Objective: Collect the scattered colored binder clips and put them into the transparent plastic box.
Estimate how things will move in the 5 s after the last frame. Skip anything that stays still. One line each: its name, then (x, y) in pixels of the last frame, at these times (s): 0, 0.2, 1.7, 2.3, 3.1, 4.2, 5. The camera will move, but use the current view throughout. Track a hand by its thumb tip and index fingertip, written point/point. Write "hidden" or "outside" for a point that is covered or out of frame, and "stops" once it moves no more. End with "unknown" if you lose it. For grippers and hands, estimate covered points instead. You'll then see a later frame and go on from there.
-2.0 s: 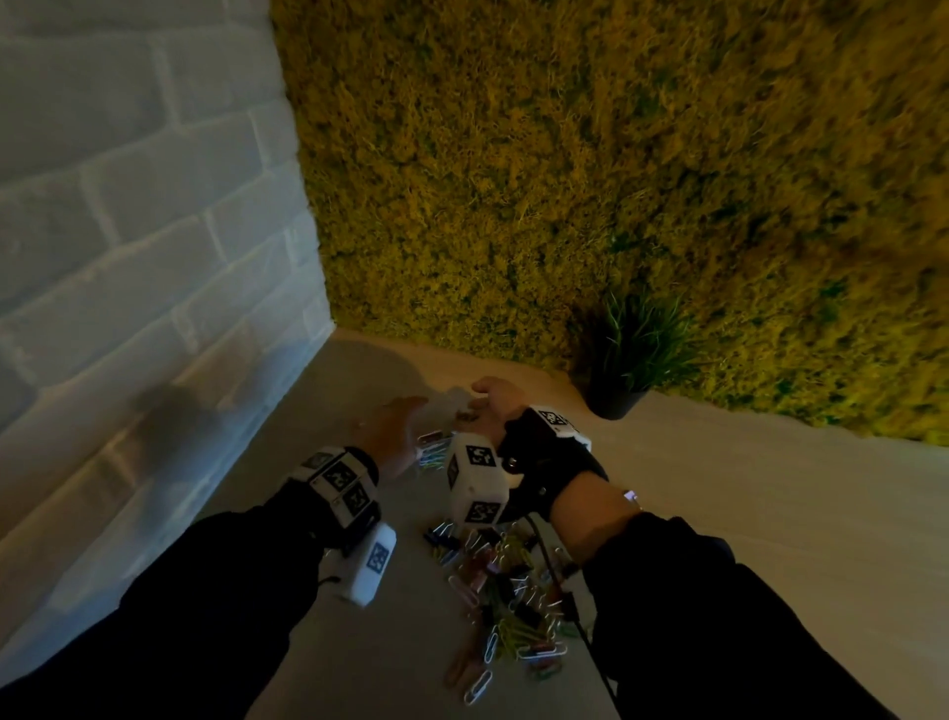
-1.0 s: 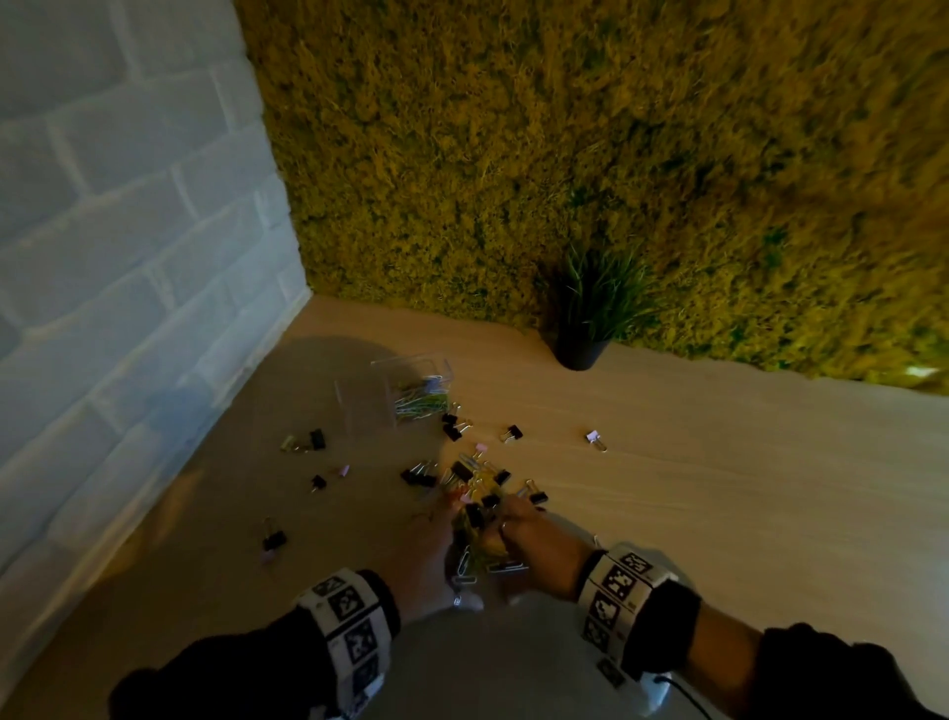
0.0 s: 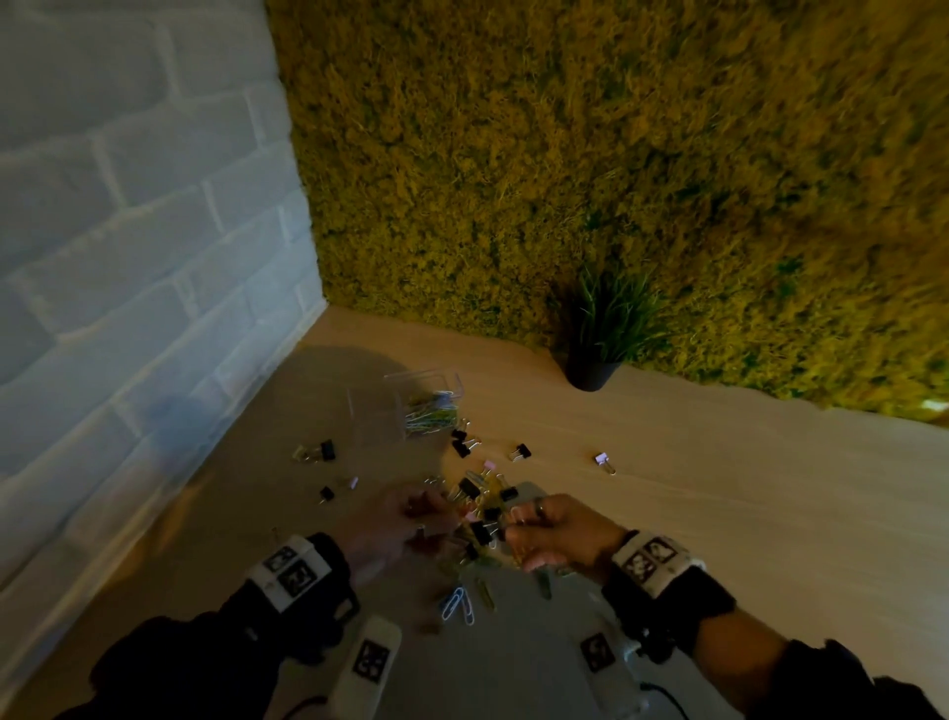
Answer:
left hand: (451, 525)/(448, 526) (441, 537)/(453, 534) (451, 532)/(444, 549) (400, 399)/(412, 384) (444, 461)/(460, 455) (447, 526)/(447, 522) (439, 625)/(439, 550)
right hand: (506, 535)/(500, 536) (505, 527)/(499, 523) (506, 466)/(515, 481) (473, 350)/(445, 367) (522, 493)/(509, 490) (557, 501)/(562, 486) (491, 599)/(477, 547)

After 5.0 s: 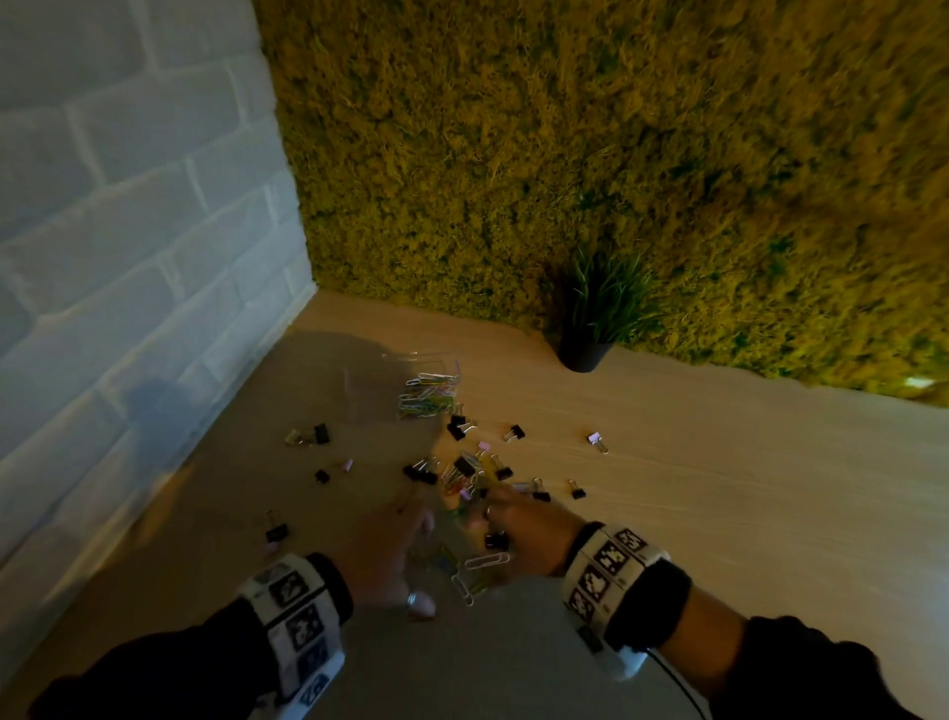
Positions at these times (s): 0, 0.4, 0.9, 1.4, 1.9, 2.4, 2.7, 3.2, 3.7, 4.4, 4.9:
bunch of colored paper clips: hidden hidden hidden hidden (499, 503) (518, 495) (530, 489) (550, 480) hidden hidden hidden
left hand: (436, 601)/(435, 529) (448, 573)/(437, 491) (436, 543)/(441, 523) (443, 528)/(435, 521) (417, 488)/(428, 512) (413, 525)/(419, 489) (413, 457)/(401, 474) (455, 461)/(443, 461) (422, 445)/(422, 444) (453, 453)/(444, 448) (451, 455)/(451, 436)
right hand: (487, 575)/(473, 526) (471, 559)/(454, 503) (474, 521)/(469, 517) (480, 512)/(471, 493) (483, 487)/(487, 497) (460, 574)/(454, 503) (457, 523)/(456, 504) (534, 458)/(547, 484) (489, 437)/(490, 454) (472, 459)/(471, 457) (502, 425)/(499, 439)

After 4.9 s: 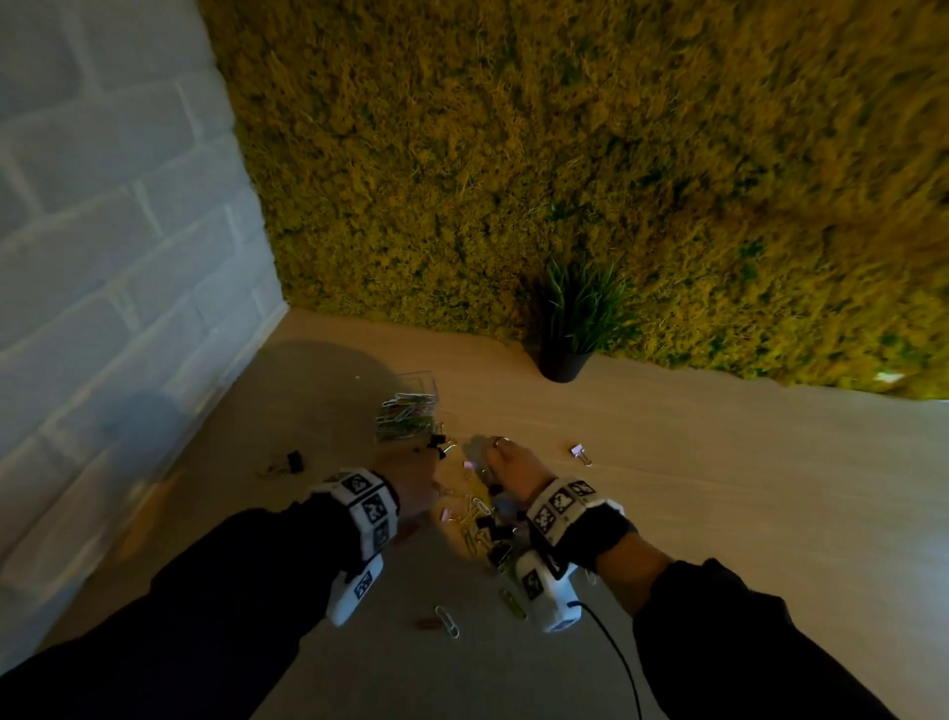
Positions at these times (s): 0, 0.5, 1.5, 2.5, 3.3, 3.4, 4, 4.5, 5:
bunch of colored paper clips: hidden hidden hidden (501, 539) (508, 480) (509, 473) (514, 428) (476, 385) (468, 396)
small bunch of paper clips: hidden hidden hidden hidden (373, 448) (372, 420) hidden hidden hidden
left hand: (431, 477)/(431, 456) (413, 490)/(418, 493) (444, 491)/(442, 483) (430, 614)/(424, 605) (384, 414)/(423, 418) (377, 398)/(421, 402) (361, 352)/(393, 380) (389, 425)/(378, 382) (393, 422)/(381, 382)
right hand: (483, 444)/(481, 458) (455, 486)/(456, 486) (435, 625)/(458, 603) (490, 540)/(495, 552) (509, 608)/(506, 569) (510, 605)/(507, 568) (498, 409)/(512, 425) (464, 362)/(476, 377) (444, 377)/(432, 370)

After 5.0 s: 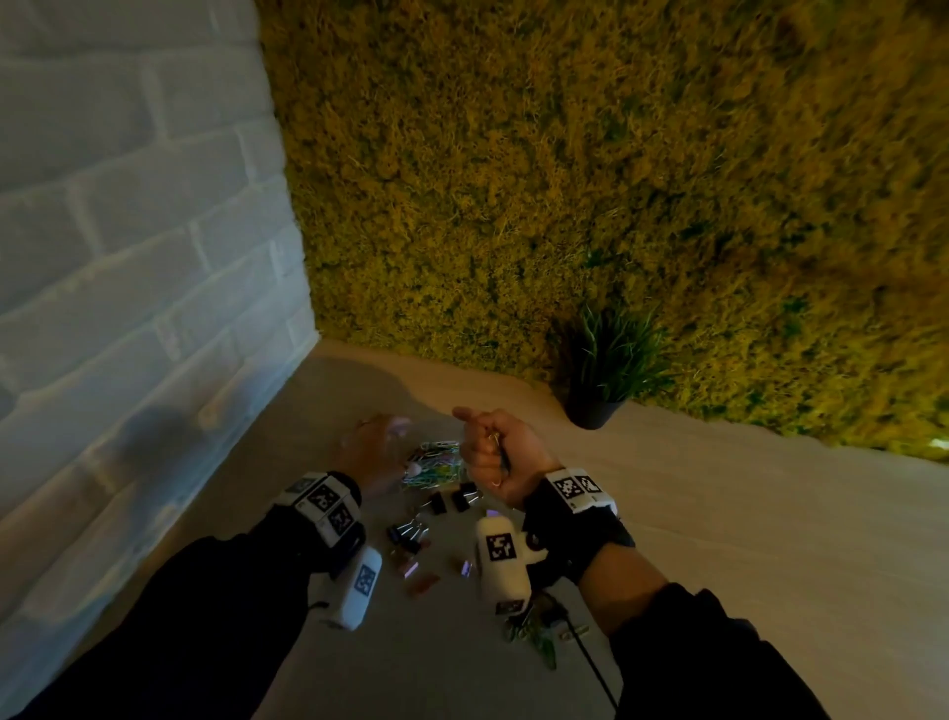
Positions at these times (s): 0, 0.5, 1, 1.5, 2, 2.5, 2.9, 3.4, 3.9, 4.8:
transparent plastic box: (411, 456) (411, 456) (406, 458) (409, 454) (384, 427) (414, 439) stops
left hand: (416, 464)/(407, 421) (418, 463)/(407, 423) (411, 463)/(409, 422) (418, 462)/(410, 420) (395, 431)/(381, 390) (422, 450)/(414, 407) (423, 449)/(415, 408) (444, 448)/(431, 407) (465, 572)/(476, 582) (476, 572)/(488, 574)
right hand: (472, 424)/(461, 416) (499, 415)/(458, 417) (482, 400)/(436, 427) (533, 397)/(516, 405) (481, 449)/(480, 432) (510, 471)/(502, 469) (486, 452)/(490, 459) (493, 450)/(491, 438) (504, 582)/(498, 572) (499, 581)/(491, 559)

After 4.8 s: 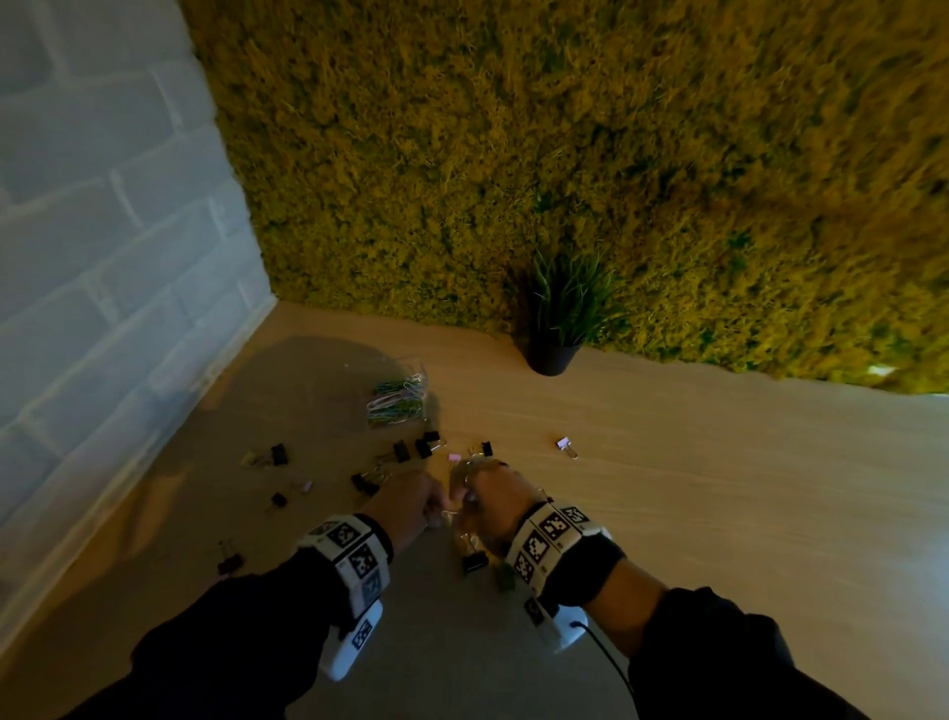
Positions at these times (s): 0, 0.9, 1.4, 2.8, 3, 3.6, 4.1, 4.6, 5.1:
black binder clip: hidden (473, 563) (473, 563) (483, 532) (432, 513) (422, 507) (422, 507) (422, 507) hidden
left hand: (438, 510)/(451, 511) (409, 476)/(412, 473) (433, 484)/(432, 498) (488, 548)/(478, 526) (459, 532)/(451, 502) (471, 540)/(470, 526) (467, 520)/(458, 548) (488, 553)/(500, 536) (487, 530)/(482, 533)
right hand: (461, 516)/(453, 498) (475, 468)/(486, 476) (497, 445)/(503, 481) (551, 552)/(577, 559) (560, 558)/(566, 554) (517, 573)/(516, 588) (499, 575)/(503, 543) (526, 580)/(524, 566) (552, 501)/(563, 522)

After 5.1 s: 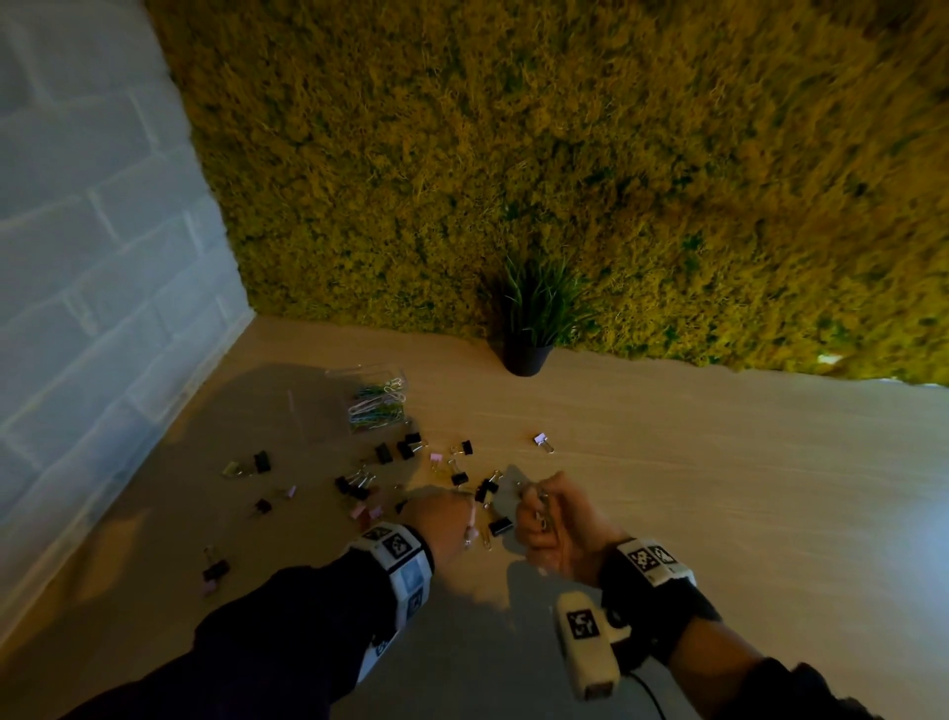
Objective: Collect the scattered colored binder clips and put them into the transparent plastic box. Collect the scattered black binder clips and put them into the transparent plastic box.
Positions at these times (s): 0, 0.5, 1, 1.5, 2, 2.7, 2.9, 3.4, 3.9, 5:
left hand: (469, 524)/(465, 527) (408, 501)/(401, 515) (418, 497)/(429, 508) (462, 506)/(457, 487) (450, 501)/(448, 492) (361, 449)/(356, 462) (325, 459)/(336, 464) (339, 480)/(355, 467) (337, 492)/(338, 500) (327, 360)/(363, 373)
right hand: (529, 488)/(540, 507) (483, 524)/(498, 514) (483, 536)/(493, 539) (505, 472)/(518, 492) (470, 508)/(472, 508) (476, 466)/(480, 468) (471, 446)/(476, 451) (375, 475)/(382, 482) (356, 484)/(363, 482) (417, 360)/(426, 356)

